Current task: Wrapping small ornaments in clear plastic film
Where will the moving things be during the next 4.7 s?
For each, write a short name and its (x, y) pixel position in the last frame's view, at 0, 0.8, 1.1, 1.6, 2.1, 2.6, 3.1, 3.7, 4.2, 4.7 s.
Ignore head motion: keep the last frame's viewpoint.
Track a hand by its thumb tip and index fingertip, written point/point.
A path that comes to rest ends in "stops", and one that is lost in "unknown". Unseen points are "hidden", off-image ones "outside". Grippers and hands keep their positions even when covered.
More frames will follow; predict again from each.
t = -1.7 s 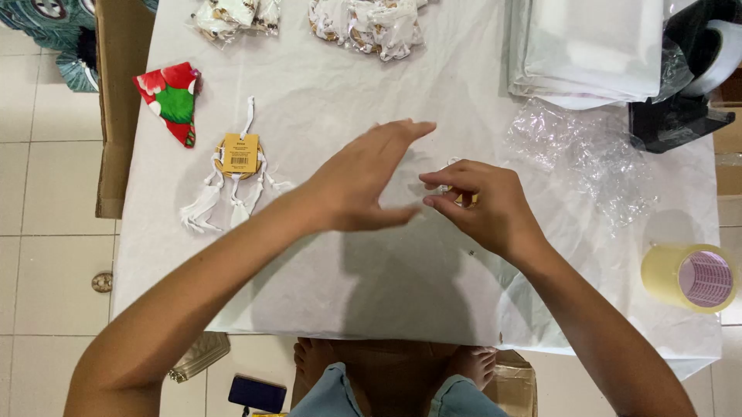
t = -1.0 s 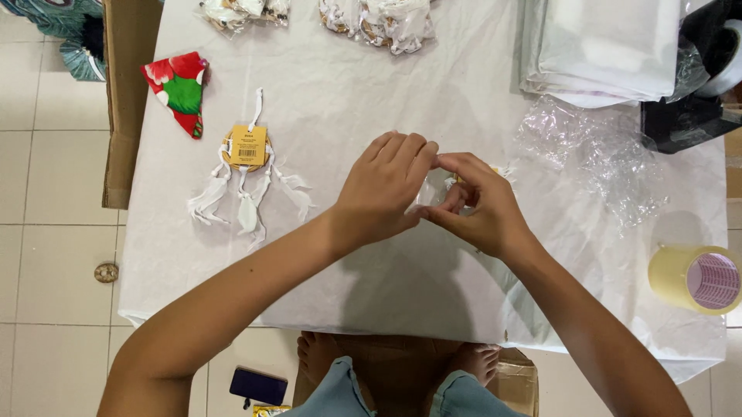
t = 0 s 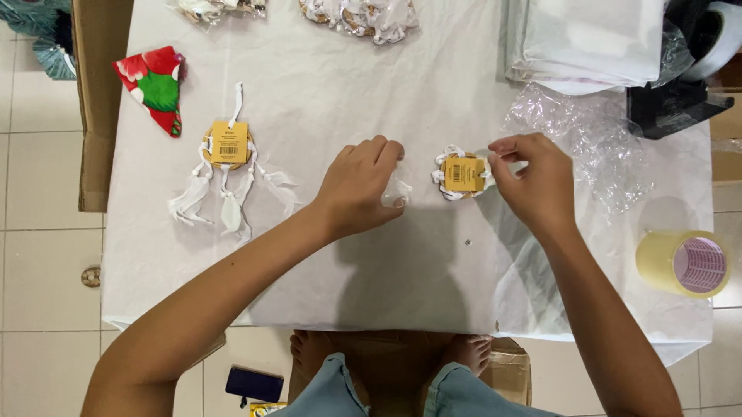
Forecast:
small dreamcatcher ornament with white feathers and yellow tag: (463, 174) (462, 179) (470, 178) (456, 181) (472, 168) (448, 198) (449, 192) (445, 203) (446, 204) (450, 198)
small clear plastic bag: (397, 188) (406, 174) (416, 179) (418, 186) (418, 181) (418, 194) (402, 182) (406, 188) (403, 185) (398, 188)
left hand: (395, 202)/(398, 161) (400, 187)/(406, 149) (406, 191)/(414, 152) (419, 190)/(419, 152) (417, 201)/(412, 156) (417, 214)/(418, 165) (417, 206)/(420, 166) (421, 205)/(420, 180) (420, 202)/(428, 157) (418, 198)/(421, 166)
right hand: (491, 160)/(494, 150) (446, 202)/(464, 174) (448, 198)/(465, 177) (438, 185)/(457, 177) (467, 166)/(484, 136) (443, 200)/(446, 166) (445, 194)/(459, 161) (439, 199)/(452, 179) (445, 196)/(436, 170) (448, 191)/(441, 164)

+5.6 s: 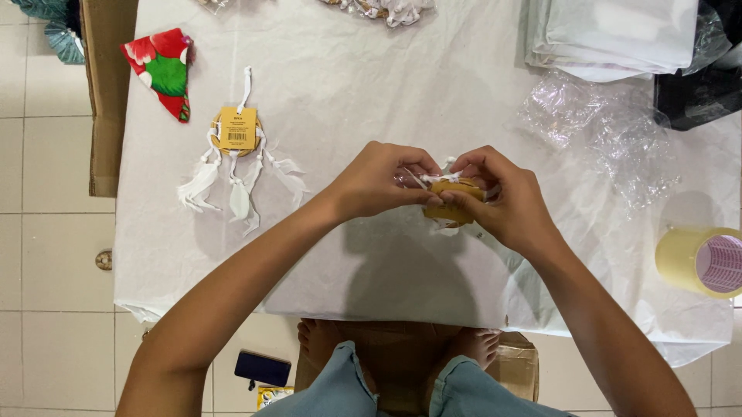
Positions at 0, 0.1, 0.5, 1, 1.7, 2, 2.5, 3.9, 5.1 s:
small dreamcatcher ornament with white feathers and yellow tag: (452, 199) (451, 197) (454, 198) (458, 187) (441, 193) (435, 190) (427, 195) (429, 211) (446, 200)
small clear plastic bag: (413, 183) (412, 183) (412, 182) (405, 166) (406, 154) (404, 152) (399, 150) (397, 205) (402, 181)
left hand: (436, 202)/(437, 179) (435, 203)/(438, 179) (444, 201)/(440, 161) (419, 224)/(397, 230) (429, 232)/(426, 241) (432, 209)/(433, 228) (419, 206)/(429, 227) (400, 236)/(405, 178) (435, 258)/(432, 162)
right hand: (444, 198)/(454, 171) (444, 193)/(455, 168) (443, 194)/(453, 169) (458, 175)/(474, 157) (444, 180)/(464, 172) (440, 185)/(459, 180) (428, 204)/(450, 183) (432, 211)/(443, 174) (432, 190)/(453, 171)

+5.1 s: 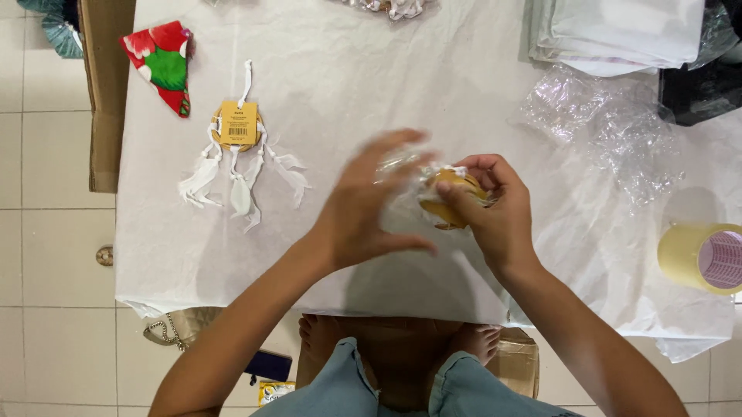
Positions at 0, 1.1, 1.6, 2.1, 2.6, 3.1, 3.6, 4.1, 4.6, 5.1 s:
small dreamcatcher ornament with white feathers and yellow tag: (450, 196) (434, 201) (427, 200) (426, 194) (430, 199) (426, 194) (426, 193) (418, 188) (412, 188) (410, 194)
small clear plastic bag: (406, 176) (396, 154) (388, 156) (385, 151) (392, 153) (385, 149) (387, 147) (383, 151) stops
left hand: (439, 253)/(437, 157) (417, 199)/(409, 188) (404, 193)/(397, 186) (405, 196)/(396, 187) (417, 205)/(405, 191) (412, 205)/(396, 185) (397, 192)/(397, 186) (422, 207)/(402, 191) (423, 206)/(401, 191) (400, 192)/(391, 180)
right hand: (436, 186)/(457, 166) (430, 185)/(452, 181) (445, 189)/(450, 181) (429, 195)/(433, 188) (426, 196)/(447, 173) (422, 197)/(437, 179) (428, 195)/(442, 176) (429, 199)/(445, 176) (424, 196)/(449, 178) (423, 201)/(443, 182)

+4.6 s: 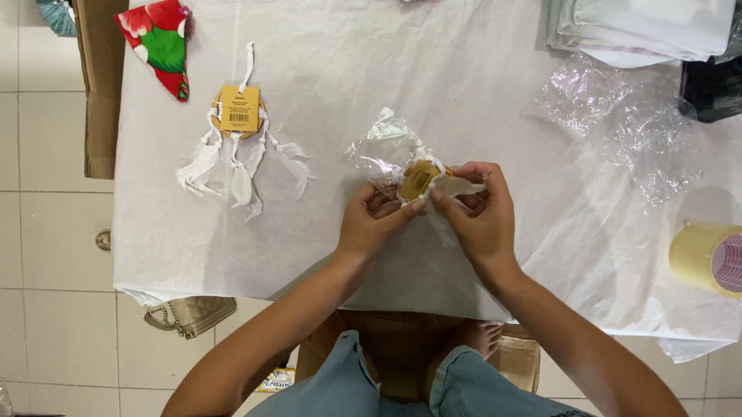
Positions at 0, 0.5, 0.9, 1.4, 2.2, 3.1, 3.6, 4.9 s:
small dreamcatcher ornament with white feathers and yellow tag: (421, 182) (418, 188) (418, 189) (426, 209) (436, 200) (442, 187) (437, 177) (433, 180)
small clear plastic bag: (386, 147) (387, 141) (400, 151) (418, 189) (427, 196) (426, 197) (417, 192) (420, 190)
left hand: (432, 201)/(408, 184) (408, 186)/(398, 172) (429, 199)/(419, 188) (413, 218)/(447, 157) (427, 229)/(426, 175) (429, 197)/(426, 179) (430, 181)/(426, 169) (425, 178)/(424, 174)
right hand: (433, 191)/(459, 173) (431, 196)/(453, 176) (432, 194)/(456, 166) (433, 208)/(448, 180) (436, 190)/(457, 175) (437, 186)/(458, 164) (447, 169)/(459, 149) (443, 169)/(448, 148)

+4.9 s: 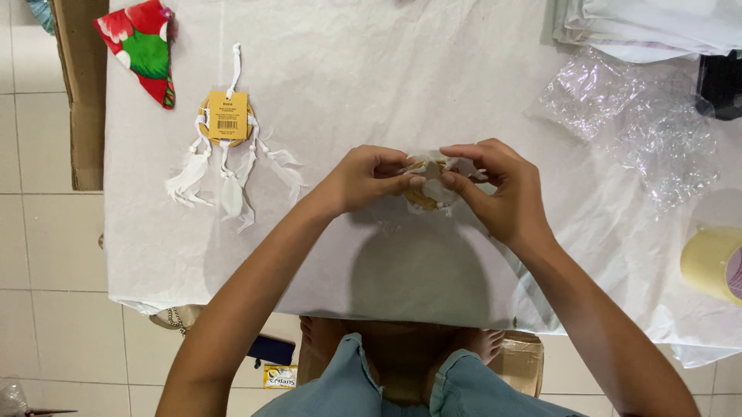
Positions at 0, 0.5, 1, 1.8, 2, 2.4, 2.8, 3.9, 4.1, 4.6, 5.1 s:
small dreamcatcher ornament with white feathers and yellow tag: (430, 184) (428, 187) (432, 186) (447, 184) (448, 183) (457, 182) (459, 183) (458, 189) (455, 188) (451, 195) (450, 192)
small clear plastic bag: (417, 195) (417, 202) (422, 194) (435, 178) (430, 169) (437, 169) (444, 172) (446, 181) (444, 181) (442, 192) (444, 190)
left hand: (422, 181)/(422, 177) (431, 188)/(433, 175) (418, 175)/(422, 166) (410, 187)/(421, 173) (408, 181)/(419, 179) (409, 179)/(417, 175) (423, 189)/(432, 181) (425, 196)/(434, 186) (423, 190)/(430, 178) (420, 188)/(429, 181) (417, 195)/(433, 181)
right hand: (441, 173)/(445, 151) (439, 177)/(442, 165) (448, 180)/(453, 166) (479, 192)/(464, 202) (478, 193)/(463, 199) (486, 192)/(468, 199) (481, 194)/(466, 199) (479, 194)/(459, 199) (479, 193)/(458, 198) (478, 197)/(455, 201) (469, 199)/(450, 207)

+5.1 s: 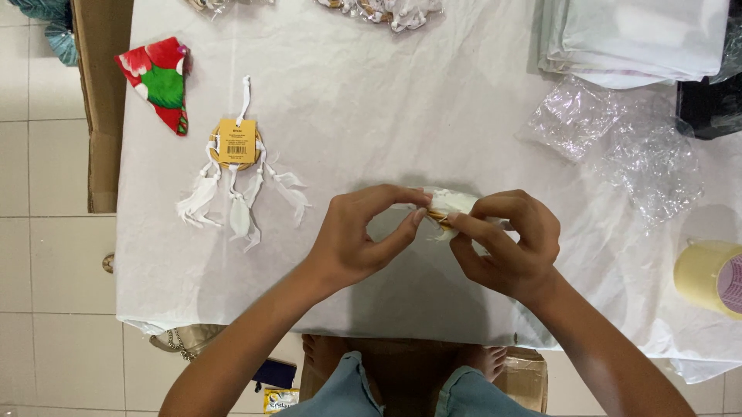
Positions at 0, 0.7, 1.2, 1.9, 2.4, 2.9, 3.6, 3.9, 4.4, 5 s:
small dreamcatcher ornament with white feathers and yellow tag: (449, 208) (433, 206) (421, 225) (418, 220) (416, 214) (415, 216) (414, 221) stops
small clear plastic bag: (443, 206) (430, 213) (421, 226) (418, 218) (416, 212) (415, 212) (413, 218) stops
left hand: (418, 211)/(433, 198) (417, 213)/(427, 189) (426, 208)/(429, 188) (429, 196)/(424, 173) (426, 193)/(421, 171) (419, 191)/(422, 164) (422, 197)/(430, 177) (418, 190)/(427, 170) (403, 181)/(426, 166) (414, 191)/(432, 169)
right hand: (467, 215)/(450, 222) (453, 194)/(448, 191) (439, 205)/(438, 197) (443, 194)/(436, 197) (427, 201)/(429, 194) (433, 196)/(428, 185) (431, 195)/(415, 192) (427, 202)/(416, 195) (427, 205)/(414, 191) (421, 210)/(423, 206)

